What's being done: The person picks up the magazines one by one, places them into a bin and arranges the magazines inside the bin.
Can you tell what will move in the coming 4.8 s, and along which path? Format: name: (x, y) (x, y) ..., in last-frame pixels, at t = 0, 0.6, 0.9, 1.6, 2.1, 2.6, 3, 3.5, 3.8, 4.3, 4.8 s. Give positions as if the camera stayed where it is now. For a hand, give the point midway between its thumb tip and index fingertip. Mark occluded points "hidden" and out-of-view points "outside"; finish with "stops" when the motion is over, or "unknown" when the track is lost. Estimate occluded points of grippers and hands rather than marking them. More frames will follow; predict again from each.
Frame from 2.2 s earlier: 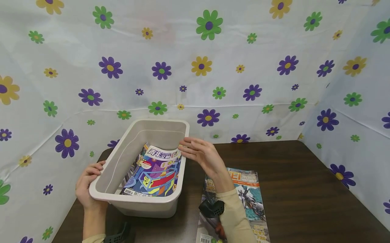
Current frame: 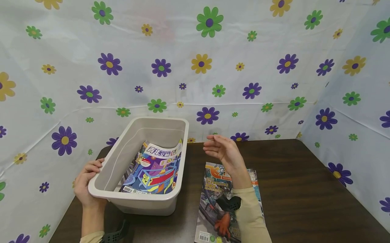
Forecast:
right hand: (212, 137) (227, 140) (233, 142) (241, 145) (246, 147) (252, 148) (253, 148) (254, 150) (254, 152) (255, 160) (258, 164)

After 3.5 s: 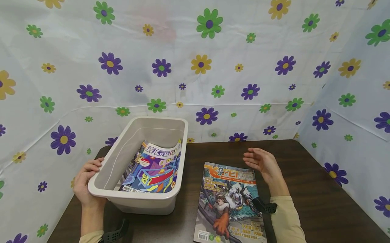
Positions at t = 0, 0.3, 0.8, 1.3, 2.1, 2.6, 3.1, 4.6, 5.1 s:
comic magazine with orange title: (230, 200) (230, 200) (230, 200) (230, 200) (229, 202) (226, 201) (222, 196) (225, 164) (224, 155)
right hand: (252, 150) (253, 152) (253, 160) (256, 164) (252, 173) (248, 173) (243, 170) (254, 151) (255, 143)

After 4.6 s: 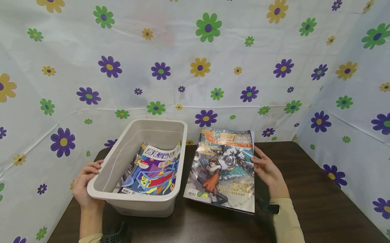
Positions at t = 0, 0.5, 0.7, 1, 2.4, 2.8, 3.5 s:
comic magazine with orange title: (224, 166) (222, 157) (223, 157) (225, 156) (189, 149) (180, 150) (167, 150)
right hand: (253, 153) (254, 145) (254, 144) (258, 142) (227, 135) (218, 134) (206, 134)

